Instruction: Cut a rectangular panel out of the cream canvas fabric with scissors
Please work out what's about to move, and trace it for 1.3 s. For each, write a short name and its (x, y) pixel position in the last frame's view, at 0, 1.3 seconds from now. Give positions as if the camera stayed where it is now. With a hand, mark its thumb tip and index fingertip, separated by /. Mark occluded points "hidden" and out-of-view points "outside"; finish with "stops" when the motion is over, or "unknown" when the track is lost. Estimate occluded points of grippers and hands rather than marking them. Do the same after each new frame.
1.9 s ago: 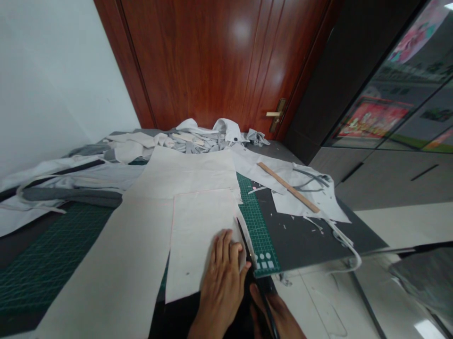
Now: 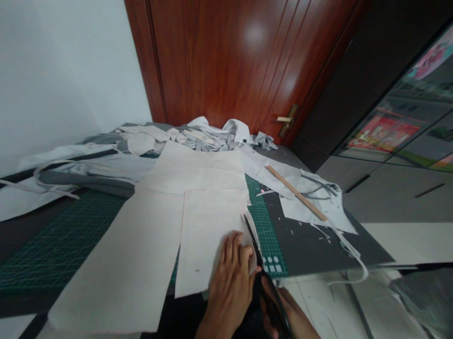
right hand: (263, 277)/(261, 310) (261, 278)/(251, 310)

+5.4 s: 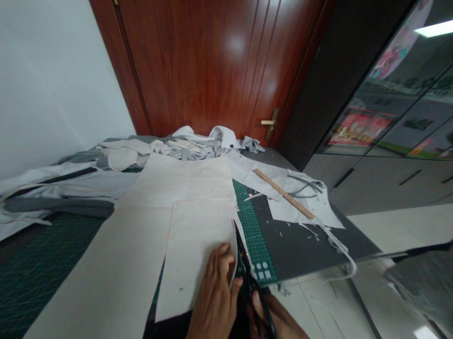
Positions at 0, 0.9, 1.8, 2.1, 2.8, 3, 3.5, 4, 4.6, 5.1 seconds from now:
rectangular cream canvas panel: (200, 252) (202, 262) stops
left hand: (235, 278)/(233, 257) (239, 292)/(242, 269) (236, 292)/(241, 268) (238, 294)/(243, 270) (237, 291)/(244, 272) stops
right hand: (254, 290)/(250, 314) (252, 284)/(242, 305) (238, 313)/(241, 307) (244, 286)/(241, 309) (248, 281)/(239, 310) (245, 281)/(237, 308) (245, 283)/(238, 308) (245, 284)/(239, 309) (247, 285)/(242, 303) (246, 284)/(239, 306)

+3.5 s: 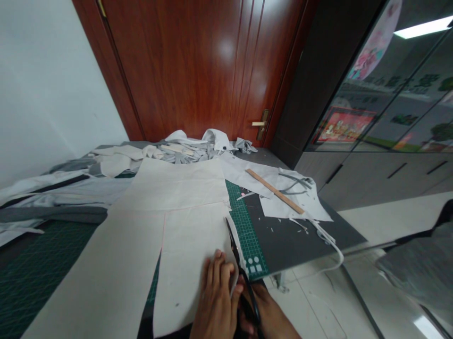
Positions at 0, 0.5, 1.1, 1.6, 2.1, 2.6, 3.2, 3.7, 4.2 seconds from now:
right hand: (236, 278)/(232, 304) (236, 279)/(233, 304) (239, 279)/(236, 299) (238, 279)/(233, 302) (238, 279)/(232, 302) (241, 280)/(236, 304) (243, 276)/(241, 303) (244, 275)/(242, 304) (245, 278)/(235, 306)

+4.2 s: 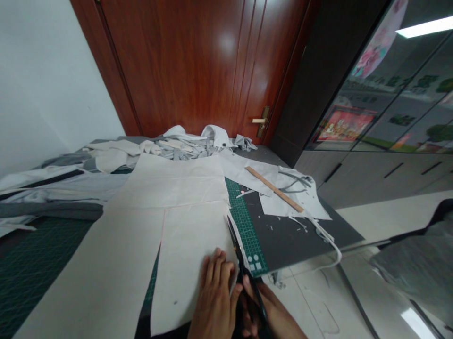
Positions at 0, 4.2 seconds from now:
rectangular cream canvas panel: (195, 260) (197, 273)
left hand: (232, 285)/(236, 266) (242, 312)/(237, 293)

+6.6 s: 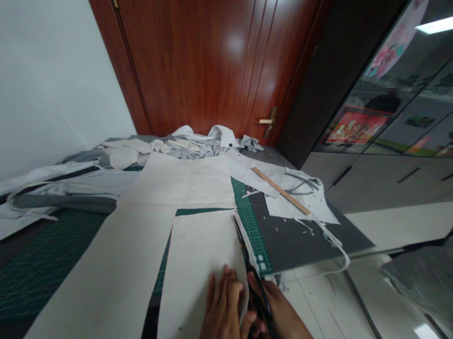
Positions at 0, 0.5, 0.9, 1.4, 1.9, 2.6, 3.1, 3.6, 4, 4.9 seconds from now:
rectangular cream canvas panel: (204, 269) (203, 272) (204, 274) (207, 273) (204, 263) (204, 263) (205, 264) (206, 261) (206, 260) (209, 257)
left hand: (246, 309)/(243, 290) (249, 321)/(243, 295) (248, 324)/(243, 296) (255, 334)/(244, 290) (235, 236)/(232, 219) (233, 237)/(231, 219) (228, 217)/(228, 210) (226, 215)/(226, 212) (227, 213)/(226, 216) (232, 210)/(224, 220)
right hand: (249, 272)/(248, 300) (251, 270)/(248, 303) (248, 270)/(245, 304) (255, 270)/(257, 296) (251, 269)/(252, 294) (248, 270)/(245, 297) (248, 272)/(246, 299) (251, 271)/(248, 301) (252, 270)/(249, 301) (255, 273)/(261, 296)

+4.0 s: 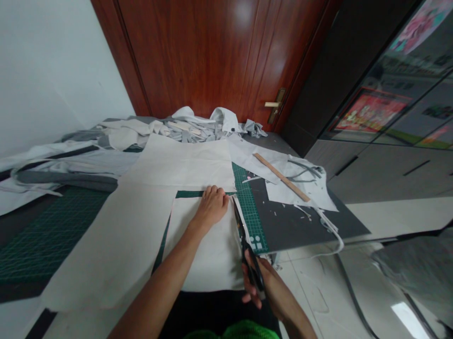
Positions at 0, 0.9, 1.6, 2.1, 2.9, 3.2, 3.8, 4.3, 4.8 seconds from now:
black tailor's scissors: (245, 243) (248, 237) (250, 235) (249, 235) (250, 235) (250, 235) (249, 234) (250, 234) (254, 233)
left hand: (226, 196)/(225, 200) (230, 193)/(222, 202) (234, 196)/(230, 201) stops
right hand: (247, 248)/(243, 274) (250, 251)/(254, 271) (252, 253)/(257, 274) (250, 254)/(259, 276) (249, 252)/(258, 273) (250, 252)/(256, 272) (250, 252)/(258, 273) (250, 251)/(261, 274) (256, 253)/(266, 273)

